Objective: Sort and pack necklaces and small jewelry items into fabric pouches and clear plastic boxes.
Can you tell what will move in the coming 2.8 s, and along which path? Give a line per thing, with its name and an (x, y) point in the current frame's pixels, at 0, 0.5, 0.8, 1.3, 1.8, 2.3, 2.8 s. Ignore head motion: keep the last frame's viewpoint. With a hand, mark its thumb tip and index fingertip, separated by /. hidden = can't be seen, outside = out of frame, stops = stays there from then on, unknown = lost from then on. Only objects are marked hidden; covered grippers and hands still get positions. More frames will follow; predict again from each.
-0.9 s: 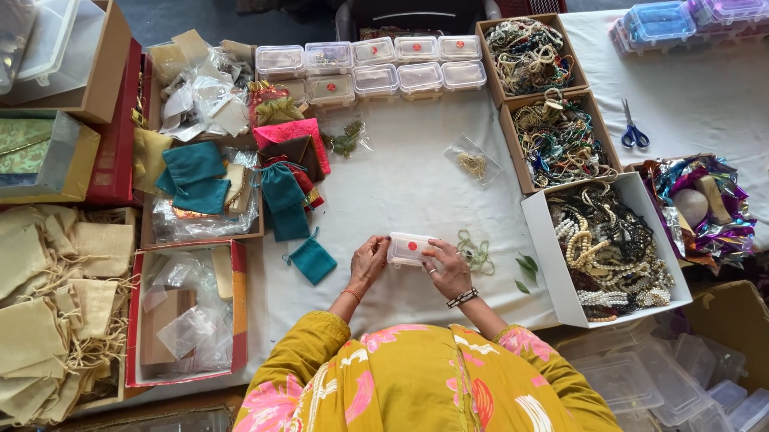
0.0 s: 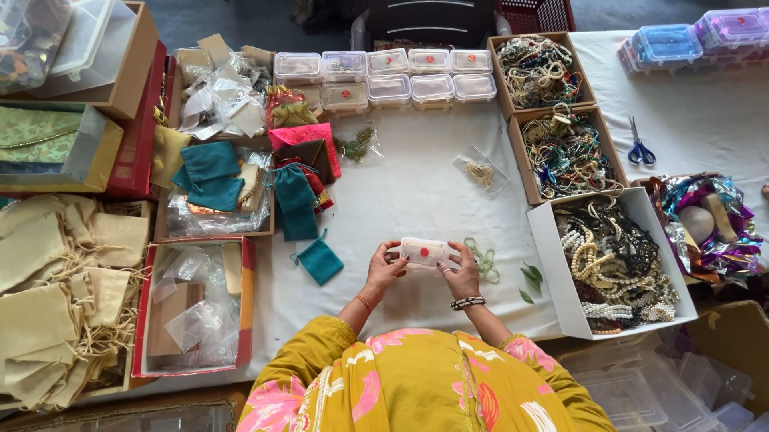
small clear plastic box with red sticker: (424, 253) (426, 254) (425, 254) (413, 192) (380, 189) stops
olive green fabric pouch: (292, 114) (292, 114) (292, 114) (292, 114) (292, 114) (292, 114) (288, 130)
left hand: (407, 258)/(400, 244) (391, 265)/(386, 246) (387, 264)/(383, 246) (384, 262)/(381, 246) (382, 260)/(378, 246) (375, 257)/(370, 243) (371, 256)/(367, 241)
right hand: (437, 264)/(446, 243) (443, 259)/(441, 257) (443, 256)/(441, 254) (428, 198)/(426, 197) (370, 154)/(373, 138) (300, 122)/(309, 108) (301, 151)/(299, 142)

